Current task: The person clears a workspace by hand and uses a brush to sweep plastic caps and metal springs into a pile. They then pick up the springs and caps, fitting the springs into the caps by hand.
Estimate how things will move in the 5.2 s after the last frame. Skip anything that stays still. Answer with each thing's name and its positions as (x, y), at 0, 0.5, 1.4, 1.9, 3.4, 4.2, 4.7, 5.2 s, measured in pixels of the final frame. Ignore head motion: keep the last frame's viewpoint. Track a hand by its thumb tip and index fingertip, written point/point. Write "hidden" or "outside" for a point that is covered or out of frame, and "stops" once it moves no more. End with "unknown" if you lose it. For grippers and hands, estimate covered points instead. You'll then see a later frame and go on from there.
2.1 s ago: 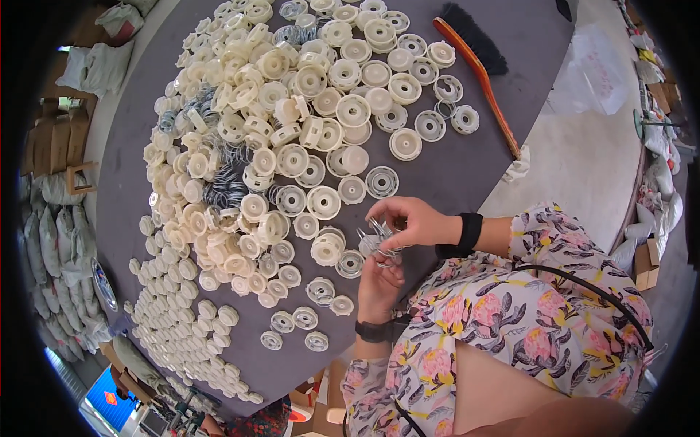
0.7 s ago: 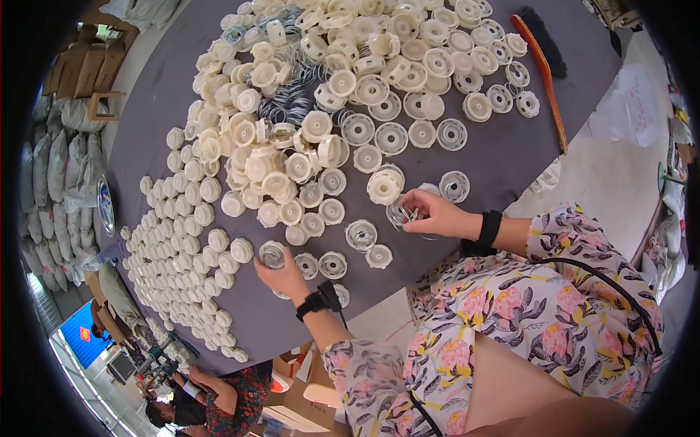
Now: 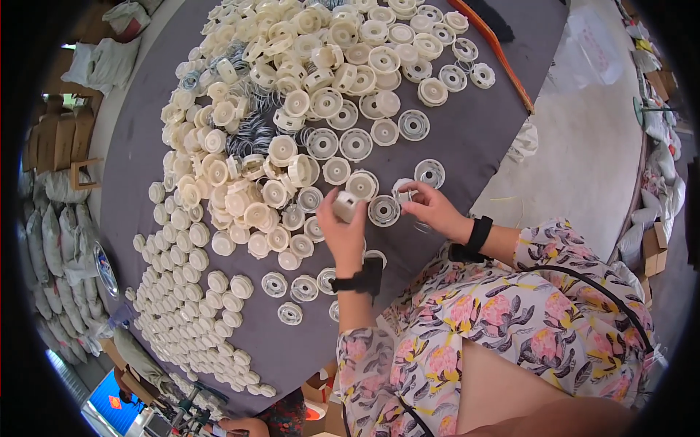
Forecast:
bunch of metal springs: (407, 199) (360, 261) (361, 257) (405, 177) hidden hidden hidden hidden
large white plastic cap: (453, 78) (453, 78) (453, 78) (453, 78) (453, 78) (455, 80) (451, 112) (448, 109)
small white plastic cap: hidden hidden hidden hidden (474, 111) (490, 111) stops
notched white plastic cap: (346, 205) (306, 329) (316, 318) stops
left hand: (358, 203)/(334, 190) (309, 328)/(301, 333) (328, 301)/(308, 301) (376, 185)/(354, 166) (395, 103)/(380, 81) (422, 108)/(416, 92) (302, 104)/(290, 96) (277, 115)/(260, 111)
right hand: (402, 206)/(398, 193) (355, 263)/(351, 260) (352, 272)/(351, 265) (395, 165)/(390, 157) (461, 123)/(459, 110) (464, 91)/(466, 88) (458, 117)/(449, 104) (440, 119)/(432, 106)

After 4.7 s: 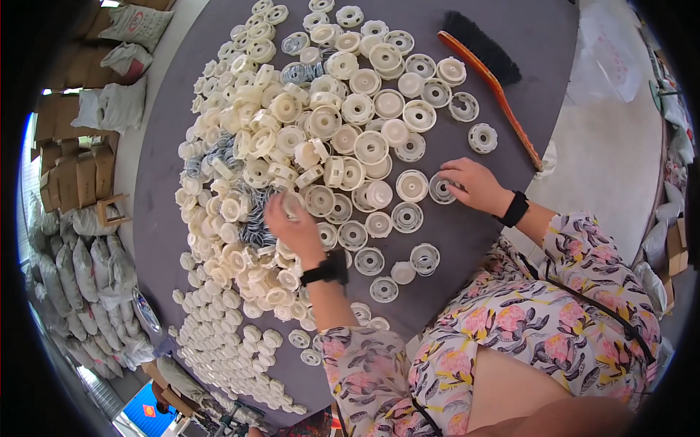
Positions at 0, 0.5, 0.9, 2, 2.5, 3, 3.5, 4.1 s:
bunch of metal springs: hidden (266, 194) (259, 221) (355, 309) (363, 304) (389, 272) (418, 246) (403, 250)
left hand: (296, 200)/(283, 193) (276, 198)/(259, 192) (282, 228)/(270, 226) (350, 321)/(347, 319) (346, 315)/(347, 316) (377, 284)/(368, 265) (347, 220)/(341, 217) (409, 259)/(388, 239)
right hand: (451, 188)/(442, 175) (430, 205)/(421, 194) (396, 234)/(387, 218) (353, 302)/(349, 295) (358, 317)/(353, 296) (379, 272)/(377, 263) (407, 230)/(405, 231) (393, 242)/(400, 244)

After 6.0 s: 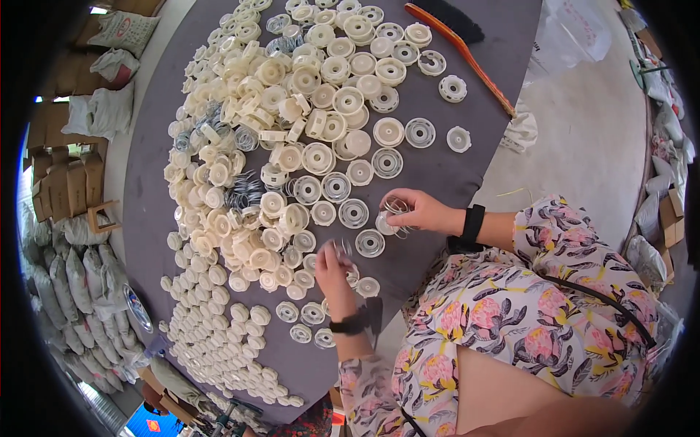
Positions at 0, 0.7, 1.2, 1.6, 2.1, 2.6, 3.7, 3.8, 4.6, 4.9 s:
bunch of metal springs: (397, 216) (401, 198) (407, 200) (410, 224) (405, 279) (417, 261) (398, 186) (399, 185) (408, 138) (411, 146)
large white plastic cap: (307, 190) (326, 215) stops
large white plastic cap: (317, 157) (317, 157) (332, 168) (388, 264) (384, 262) (386, 260) hidden hidden (388, 268) (388, 268)
left hand: (320, 249)/(330, 241) (332, 218)/(313, 205) (338, 189)/(333, 181) (390, 282)/(386, 275) (390, 281)/(380, 267) (385, 265)/(374, 254) (399, 195)/(388, 175) (395, 191)/(384, 175) (330, 162)/(331, 164) (360, 161)/(346, 147)
right hand: (388, 225)/(381, 210) (394, 203)/(389, 194) (401, 187)/(392, 187) (402, 210)/(391, 209) (392, 271)/(391, 276) (400, 251)/(398, 255) (399, 173)/(387, 168) (398, 172)/(387, 166) (402, 149)/(398, 127) (402, 159)/(400, 137)

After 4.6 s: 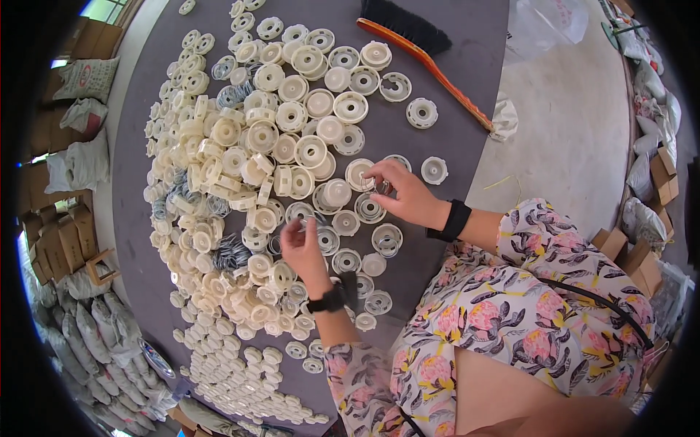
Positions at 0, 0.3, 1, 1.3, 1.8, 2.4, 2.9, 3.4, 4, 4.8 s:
bunch of metal springs: (380, 187) (384, 194) (365, 184) (349, 191) hidden hidden hidden hidden hidden hidden
bunch of metal springs: hidden hidden hidden hidden hidden hidden (233, 240) (272, 250) (378, 257) (384, 288)
small white plastic cap: (337, 192) (337, 192) (344, 190) (323, 211) (368, 227) (414, 218) (417, 231) stops
left hand: (306, 220)/(308, 219) (335, 210)/(319, 199) (356, 201)/(331, 187) (336, 219)/(311, 217) (360, 253)/(335, 248) (286, 305)/(273, 302) (247, 244)/(231, 241) (285, 251)/(259, 239) (380, 265)/(363, 247) (381, 262)/(371, 246)
right hand: (375, 199)/(368, 178) (376, 210)/(371, 184) (359, 199)/(357, 176) (345, 204)/(342, 181) (372, 235)/(370, 222) (427, 215)/(423, 196) (439, 239)/(433, 226) (393, 230)/(385, 206) (365, 244)/(361, 247) (414, 101)/(420, 99)

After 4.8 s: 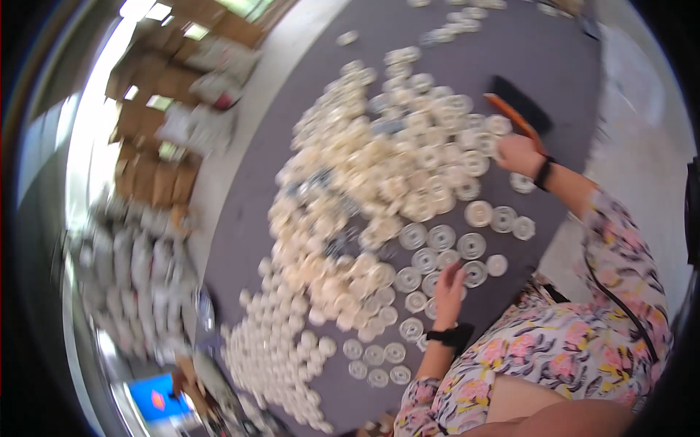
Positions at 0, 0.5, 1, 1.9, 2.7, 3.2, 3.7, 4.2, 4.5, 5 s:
bunch of metal springs: (462, 290) (460, 306) (449, 315) (432, 343) (454, 340) (496, 254) (499, 243) (515, 226) (522, 217) (536, 216)
notched white plastic cap: (522, 181) (522, 181) (522, 181) (522, 181) (522, 181) (522, 181) (522, 181) (502, 186) (506, 203) (516, 197)
slotted white plastic cap: (498, 151) (422, 301) (281, 344) hidden hidden hidden hidden hidden hidden hidden
left hand: (464, 270)/(458, 260) (408, 304)/(422, 290) (285, 357)/(283, 350) (437, 354)/(427, 333) (466, 340)/(448, 334) (496, 252)/(501, 270) (464, 242)/(482, 264) (488, 240)/(491, 260) (498, 233)/(490, 248) (521, 209)/(501, 206)
right hand: (503, 160)/(507, 160) (447, 303)/(448, 301) (439, 313)/(441, 311) (433, 330)/(433, 330) (444, 324)/(449, 334) (490, 236)/(493, 240) (496, 227)/(496, 231) (502, 200)/(503, 182) (508, 204)/(505, 204) (529, 197)/(528, 192)

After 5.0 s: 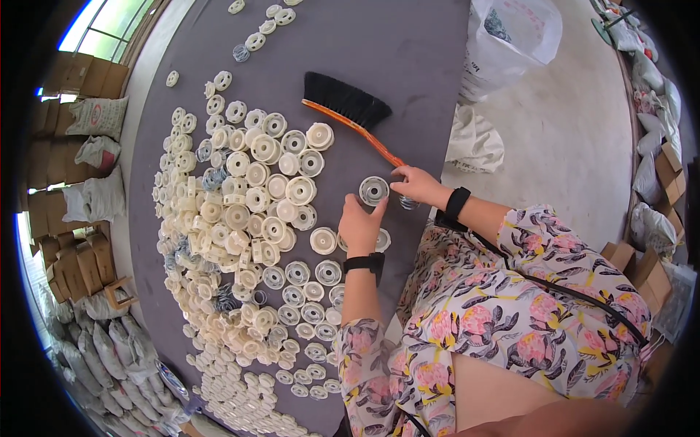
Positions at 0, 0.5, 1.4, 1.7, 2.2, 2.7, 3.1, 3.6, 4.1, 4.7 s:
bunch of metal springs: (407, 201) (391, 223) (361, 265) (353, 271) (339, 304) (330, 324) (331, 323) (348, 311) (342, 309) (340, 309)
notched white plastic cap: (374, 191) (348, 238) (350, 256) stops
left hand: (383, 203)/(360, 206) (362, 248)/(342, 229) (371, 272)/(353, 269) (360, 277)/(352, 274) (338, 306)/(336, 305) (341, 327)/(324, 326) (334, 324)/(335, 322) (352, 312)/(345, 314) (347, 310)/(335, 305) (321, 313)/(346, 309)
right hand: (391, 186)/(392, 175) (366, 241)/(358, 226) (346, 249)/(349, 256) (337, 257)/(343, 261) (321, 294)/(323, 292) (304, 311)/(314, 314) (309, 312)/(317, 312) (320, 299)/(331, 298) (316, 294)/(325, 291) (316, 296)/(325, 293)

